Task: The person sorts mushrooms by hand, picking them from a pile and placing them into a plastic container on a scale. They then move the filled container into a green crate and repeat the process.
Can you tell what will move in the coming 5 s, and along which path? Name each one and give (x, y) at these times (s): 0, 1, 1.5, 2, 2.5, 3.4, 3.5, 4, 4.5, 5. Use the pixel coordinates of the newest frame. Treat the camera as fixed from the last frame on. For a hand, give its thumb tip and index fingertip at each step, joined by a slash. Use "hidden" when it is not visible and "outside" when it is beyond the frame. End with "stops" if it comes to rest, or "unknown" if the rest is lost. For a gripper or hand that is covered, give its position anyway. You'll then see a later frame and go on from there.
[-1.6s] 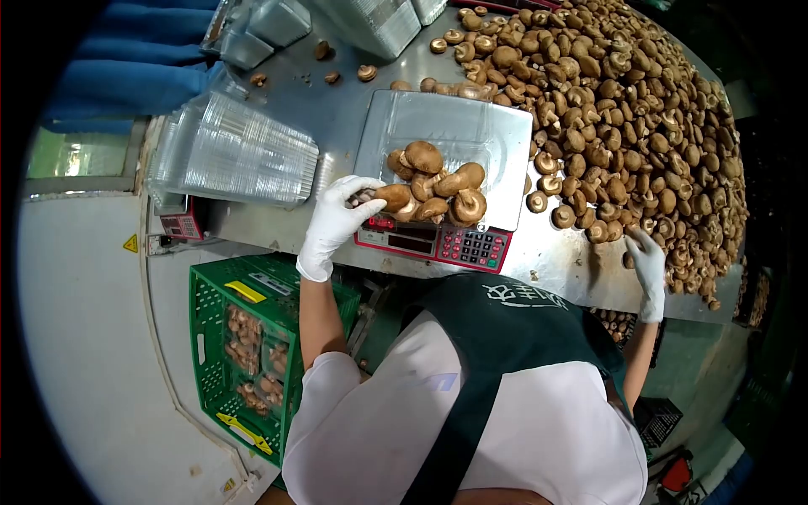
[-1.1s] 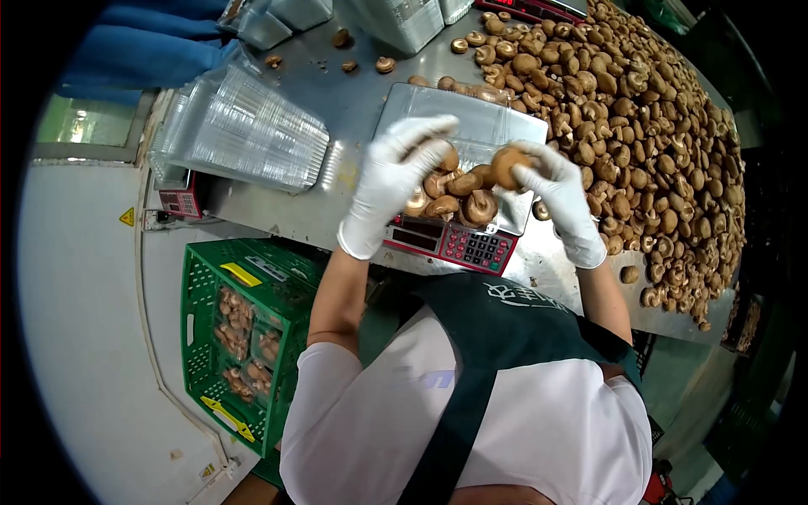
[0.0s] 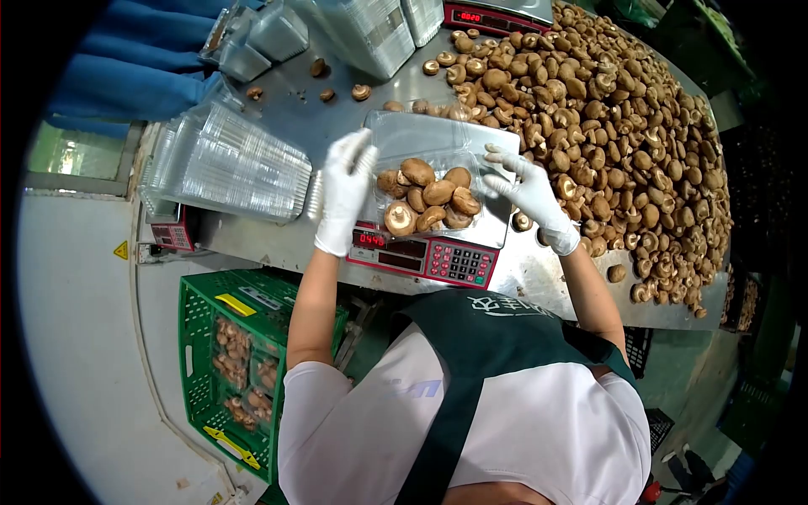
clear plastic clamshell container: (427, 193) (426, 194) (428, 246) (377, 297) (223, 376) (259, 427) (261, 421) (249, 412) hidden hidden
left hand: (377, 149)/(367, 132) (384, 232)/(385, 230) (402, 260)/(375, 230) (339, 302)/(300, 278) (219, 383)/(224, 368) (245, 433)/(250, 433) (247, 429)/(251, 429) (185, 345)/(176, 343) (209, 145)/(210, 130) (181, 120)/(174, 121)
right hand: (484, 181)/(487, 157) (485, 206)/(482, 204) (484, 228)/(486, 218) (432, 263)/(421, 252) (354, 330)/(349, 330) (389, 310)/(394, 309) (384, 316)/(388, 315) (402, 308)/(403, 307) (453, 311)/(452, 304) (538, 312)/(533, 310)

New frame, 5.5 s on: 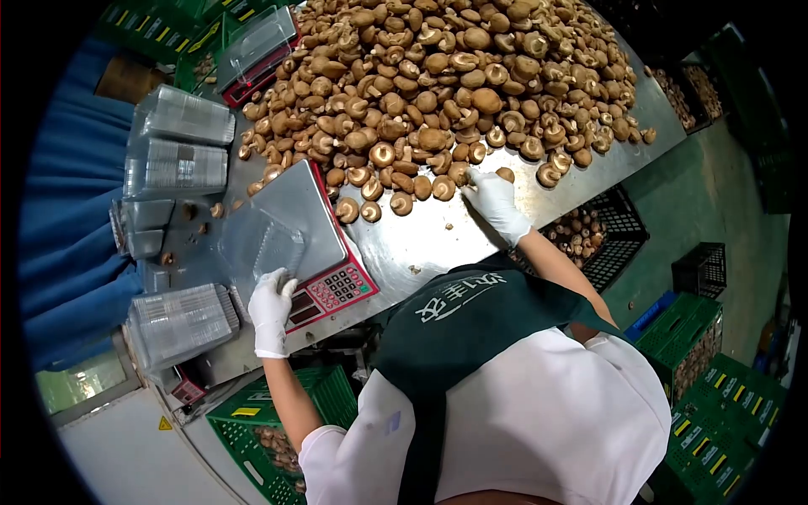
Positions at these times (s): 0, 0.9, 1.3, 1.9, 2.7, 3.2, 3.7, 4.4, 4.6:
handful of shiitake mushrooms: hidden hidden hidden hidden hidden hidden (414, 198) (426, 205) (425, 211)
left hand: (291, 282)/(285, 272) (437, 166)/(437, 158) (462, 183)/(464, 181) (460, 183)/(455, 177) (386, 283)/(383, 283) (389, 258)/(385, 248) (430, 211)/(416, 186) (428, 257)/(385, 218) (434, 248)/(405, 206)
right hand: (463, 190)/(469, 178) (541, 195)/(544, 195) (512, 194)/(515, 192) (493, 183)/(496, 181) (488, 178)/(489, 177) (462, 167)/(462, 153) (435, 196)/(426, 177) (464, 180)/(466, 150) (453, 213)/(446, 185)

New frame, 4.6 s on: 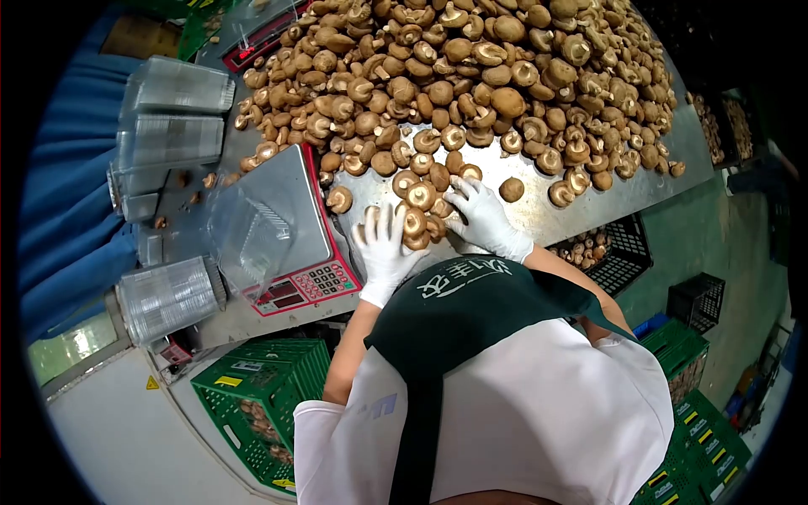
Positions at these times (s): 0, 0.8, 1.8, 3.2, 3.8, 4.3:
handful of shiitake mushrooms: (420, 215) (430, 221) (427, 205) (432, 184) (267, 222) (269, 237)
left hand: (426, 253)/(400, 207) (426, 248)/(398, 209) (442, 238)/(396, 185) (437, 215)/(422, 163) (277, 259)/(235, 224) (260, 265)/(236, 247)
right hand: (450, 221)/(448, 189) (449, 197)/(444, 173) (449, 219)/(457, 158) (441, 213)/(436, 156) (282, 251)/(252, 205) (284, 242)/(275, 218)

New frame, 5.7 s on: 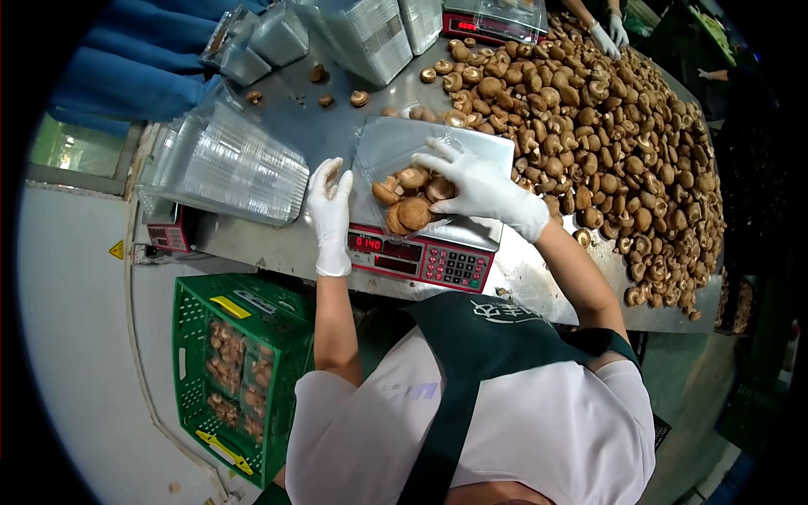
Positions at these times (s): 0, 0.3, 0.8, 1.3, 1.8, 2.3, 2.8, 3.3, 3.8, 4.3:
clear plastic clamshell container: (407, 187) (407, 187) (407, 187) (407, 187) (407, 187) (426, 188) (426, 185) (427, 287) (368, 305) (214, 328)
handful of shiitake mushrooms: (410, 198) (410, 198) (426, 191) (429, 193) (427, 192) (427, 192) (426, 192) (419, 302) (333, 335) (210, 336)
left hand: (348, 174)/(340, 160) (322, 179)/(315, 168) (408, 182)/(402, 146) (419, 190)/(415, 163) (388, 145)/(376, 138) (373, 174)/(363, 155) (388, 230)/(386, 225) (370, 284)/(357, 275) (300, 352)/(307, 313) (193, 342)/(204, 335)
right hand: (441, 205)/(423, 160) (553, 162)/(540, 152) (563, 208)/(543, 205) (554, 209)/(542, 208) (533, 225)/(543, 212) (533, 206)/(532, 193) (482, 210)/(482, 206) (467, 248)/(462, 245) (386, 331)/(382, 319) (368, 309)/(369, 311)

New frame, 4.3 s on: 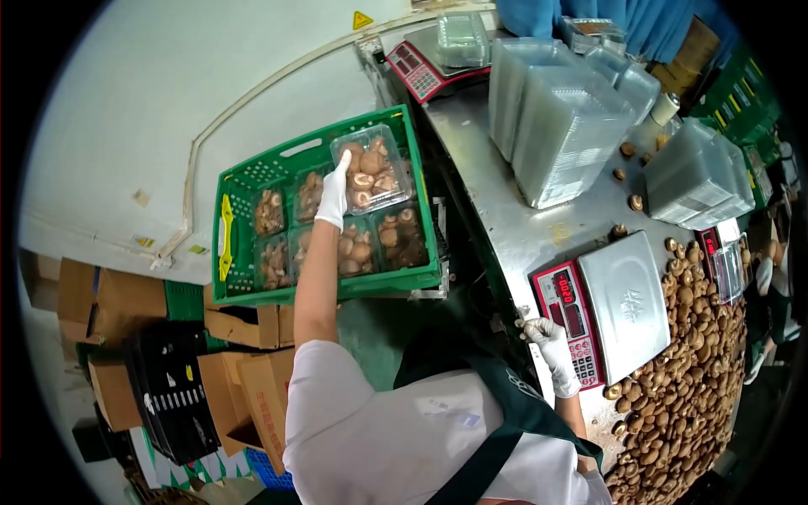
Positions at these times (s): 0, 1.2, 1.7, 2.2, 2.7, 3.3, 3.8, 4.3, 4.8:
clear plastic clamshell container: hidden (566, 59) (630, 299) (639, 318) stops
brown shiitake mushroom: hidden hidden hidden hidden (630, 394) (612, 420) (608, 423) hidden hidden
left hand: (354, 156)/(363, 163) (566, 48)/(561, 44) (598, 315)/(609, 313) (640, 423)/(664, 415) (644, 386)/(654, 378) (601, 417)/(616, 410) (595, 420)/(616, 413) (602, 410)/(625, 397) (628, 414)/(653, 408)
right hand: (525, 327)/(520, 327) (568, 411)/(562, 409) (596, 442)/(593, 437) (643, 461)/(657, 465) (609, 422)/(614, 421) (576, 490)/(575, 490) (629, 457)/(637, 451) (578, 447)/(581, 445) (607, 460)/(615, 453)

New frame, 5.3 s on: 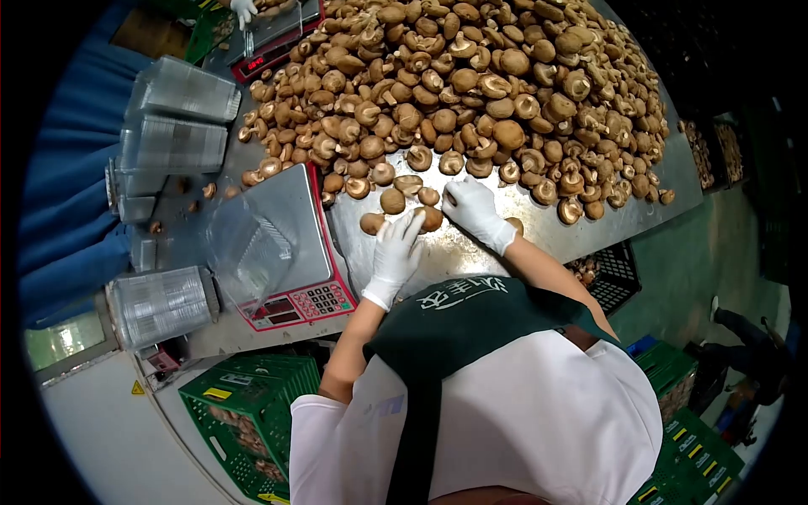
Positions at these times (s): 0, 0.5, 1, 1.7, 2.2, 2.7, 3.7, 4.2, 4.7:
brown shiitake mushroom: (428, 196) (426, 201) (400, 199) (581, 260) hidden hidden hidden hidden hidden
left hand: (420, 242)/(420, 213) (402, 231)/(396, 212) (390, 230)/(369, 205) (391, 205)/(378, 184) (381, 204)/(372, 185) (442, 194)/(431, 146) (415, 228)/(410, 201) (442, 219)/(436, 193) (392, 209)/(371, 179)
right hand: (447, 200)/(449, 191) (433, 214)/(429, 187) (414, 205)/(394, 186) (590, 259)/(589, 251) (546, 205)/(547, 189) (458, 199)/(449, 165) (469, 225)/(464, 209) (465, 177)/(468, 144) (448, 173)/(445, 159)

